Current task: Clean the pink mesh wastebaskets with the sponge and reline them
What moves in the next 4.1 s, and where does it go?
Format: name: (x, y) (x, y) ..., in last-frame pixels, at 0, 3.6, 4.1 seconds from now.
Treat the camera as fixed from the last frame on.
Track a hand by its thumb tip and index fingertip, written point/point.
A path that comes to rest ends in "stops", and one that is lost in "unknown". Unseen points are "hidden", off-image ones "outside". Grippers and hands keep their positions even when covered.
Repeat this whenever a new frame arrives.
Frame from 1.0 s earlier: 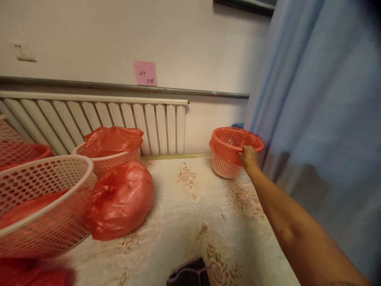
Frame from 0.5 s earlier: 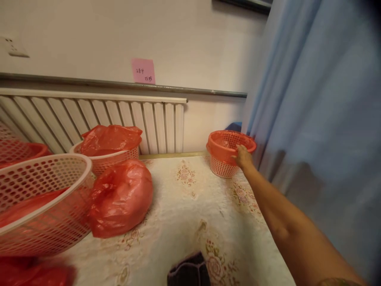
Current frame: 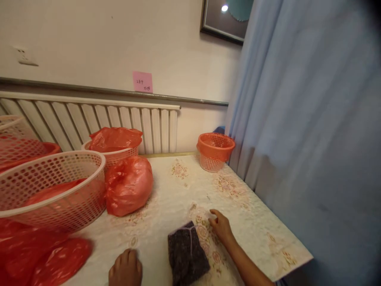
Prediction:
pink mesh wastebasket: (57, 193) (37, 183) (24, 172)
filled red plastic bag: (57, 199) (38, 199) (20, 202)
left hand: (135, 260)/(137, 255) outside unknown
right hand: (212, 217)/(210, 211) (210, 264)/(209, 266) (211, 263)/(210, 267)

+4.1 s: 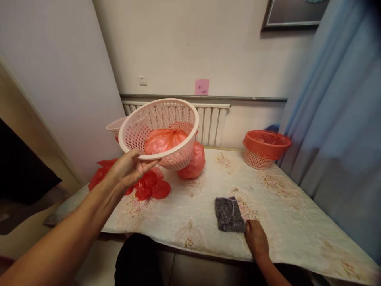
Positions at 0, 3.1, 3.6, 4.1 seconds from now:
pink mesh wastebasket: (162, 135) (196, 207) stops
filled red plastic bag: (166, 145) (198, 196) (200, 199) (202, 203)
left hand: (145, 154)/(148, 147) (181, 160)/(182, 160) (207, 186)/(212, 184) (207, 186)/(206, 188)

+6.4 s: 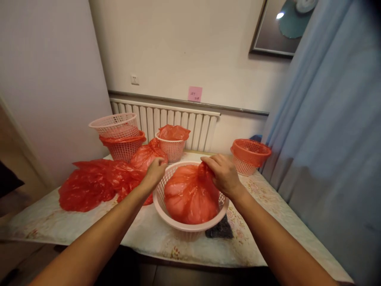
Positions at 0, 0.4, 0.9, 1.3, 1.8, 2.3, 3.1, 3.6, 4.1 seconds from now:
filled red plastic bag: (191, 195) (188, 176) (186, 159) (183, 158) (184, 161) (189, 164) (187, 167) (187, 180) (187, 197)
right hand: (208, 165)/(200, 159) (201, 140)/(195, 134) (196, 114)/(190, 112) (195, 110)/(192, 108) (200, 109)/(197, 109) (206, 113)/(202, 113) (208, 118)/(201, 117) (204, 134)/(197, 135) (189, 161)/(190, 163)

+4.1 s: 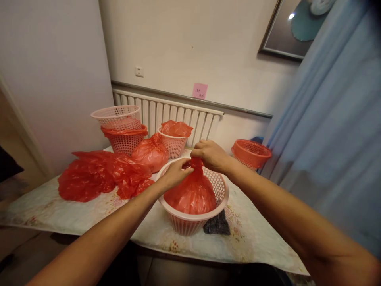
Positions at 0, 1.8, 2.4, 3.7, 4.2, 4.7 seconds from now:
left hand: (191, 168)/(196, 163) (200, 177)/(199, 178) (201, 174)/(202, 177) (201, 187)/(204, 172) unknown
right hand: (195, 158)/(195, 160) (221, 182)/(216, 179) (216, 184)/(210, 181) (202, 177)/(202, 177) (204, 171)/(201, 172) (201, 184)/(193, 180)

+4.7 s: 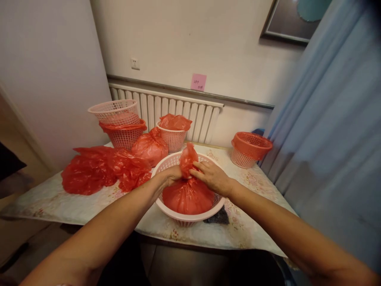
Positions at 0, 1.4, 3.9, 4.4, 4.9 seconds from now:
pink mesh wastebasket: (189, 193) (189, 193) (205, 191) (201, 191) (197, 190)
filled red plastic bag: (188, 191) (190, 193) (177, 156) (180, 154) (184, 149)
left hand: (196, 166)/(198, 166) (197, 187)/(197, 182) (173, 141)/(172, 140) (179, 148)/(177, 147) (175, 153)/(174, 153)
right hand: (198, 176)/(190, 172) (198, 179)/(196, 179) (237, 193)/(235, 187) unknown

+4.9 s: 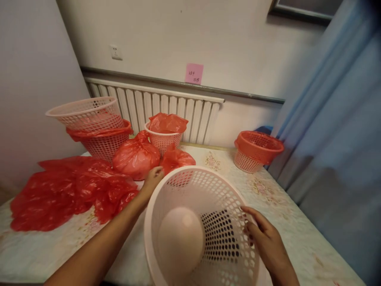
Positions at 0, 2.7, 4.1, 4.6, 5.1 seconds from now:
pink mesh wastebasket: (199, 229) (185, 228) outside outside outside
dark gray sponge cloth: (219, 234) (219, 182) (178, 188) (227, 175) (269, 234)
left hand: (166, 168)/(166, 167) (146, 218)/(154, 194) (175, 252)/(186, 229) (162, 260)/(167, 208) (165, 271)/(167, 218)
right hand: (247, 223)/(241, 208) (225, 205)/(225, 186) (181, 224)/(163, 211) (243, 196)/(234, 186) (288, 269)/(283, 242)

